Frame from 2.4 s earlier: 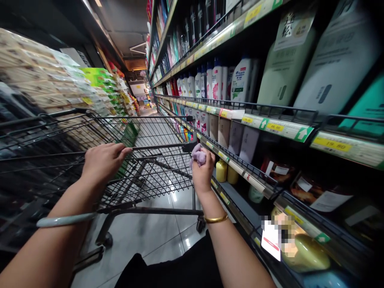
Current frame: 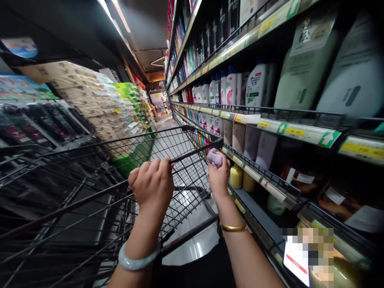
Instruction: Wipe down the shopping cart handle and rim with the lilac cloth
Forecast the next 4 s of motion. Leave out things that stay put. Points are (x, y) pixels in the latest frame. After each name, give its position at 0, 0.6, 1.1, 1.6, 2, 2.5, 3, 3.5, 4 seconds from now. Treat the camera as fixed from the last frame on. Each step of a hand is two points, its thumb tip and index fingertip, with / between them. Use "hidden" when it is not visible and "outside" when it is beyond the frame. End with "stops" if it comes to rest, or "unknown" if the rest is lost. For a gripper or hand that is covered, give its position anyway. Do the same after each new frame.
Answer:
black wire shopping cart: (129, 190) (141, 181) (141, 180) (145, 181) (139, 184) (129, 191) (129, 193) (133, 190) (137, 187)
lilac cloth: (215, 158) (200, 158) (200, 160) (212, 162) (186, 168) (192, 166) (194, 165) (194, 166) (204, 165)
left hand: (169, 162)/(167, 166) (171, 162)/(167, 161) (171, 162)/(168, 161) (171, 162)/(168, 160) (172, 164)/(173, 159) (156, 169)/(158, 167) (156, 169)/(159, 167) (157, 167)/(158, 166) (157, 167)/(160, 163)
right hand: (209, 163)/(211, 153) (200, 161)/(200, 151) (203, 164)/(200, 154) (209, 165)/(209, 157) (190, 172)/(186, 162) (193, 169)/(190, 160) (193, 169)/(191, 161) (190, 170)/(189, 162) (199, 169)/(201, 161)

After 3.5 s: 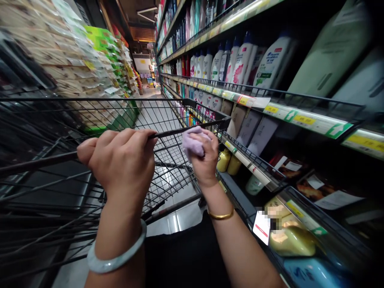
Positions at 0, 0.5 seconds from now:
lilac cloth: (194, 142) (204, 143)
right hand: (189, 146)/(190, 137) (198, 147)/(201, 139)

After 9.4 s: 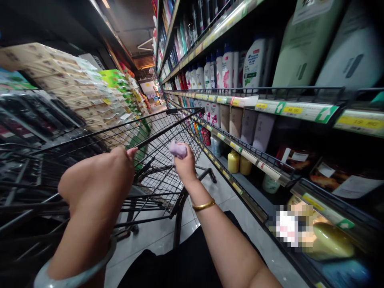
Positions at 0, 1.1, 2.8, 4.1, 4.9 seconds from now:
black wire shopping cart: (120, 170) (113, 177) (112, 181) (119, 178) (118, 180)
lilac cloth: (178, 150) (175, 161) (174, 157) (166, 155) (180, 156)
left hand: (133, 148)/(122, 168) (135, 148)/(124, 165) (139, 149)/(130, 166) stops
right hand: (178, 157)/(177, 146) (172, 165)/(171, 154) (173, 163)/(179, 148) (168, 163)/(164, 149) (181, 162)/(175, 149)

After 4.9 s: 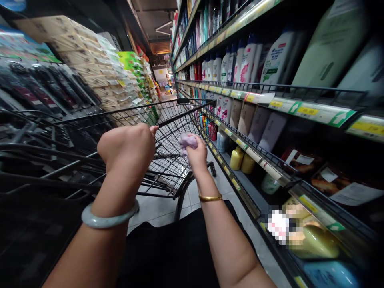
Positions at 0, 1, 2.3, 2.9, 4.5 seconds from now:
black wire shopping cart: (133, 152) (135, 150) (124, 150) (114, 165) (123, 164)
lilac cloth: (188, 142) (171, 138) (164, 142) (179, 144) (192, 145)
left hand: (155, 126)/(141, 142) (150, 128)/(140, 144) (151, 128)/(142, 142) (149, 130)/(148, 141) (152, 134)/(139, 147)
right hand: (187, 148)/(184, 135) (171, 146)/(168, 132) (166, 148)/(162, 136) (174, 146)/(178, 133) (185, 147)/(186, 135)

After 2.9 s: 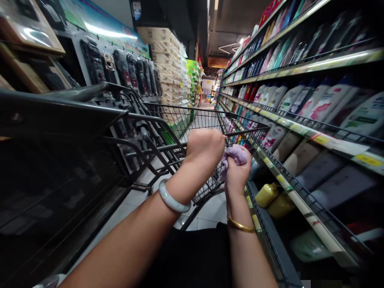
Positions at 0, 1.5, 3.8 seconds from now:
black wire shopping cart: (180, 152) (191, 156) (193, 148)
lilac cloth: (234, 156) (242, 161) hidden
left hand: (222, 135)/(213, 143) (224, 140)/(205, 146) (223, 133)/(199, 137)
right hand: (228, 156)/(237, 145) (234, 161)/(240, 150) unknown

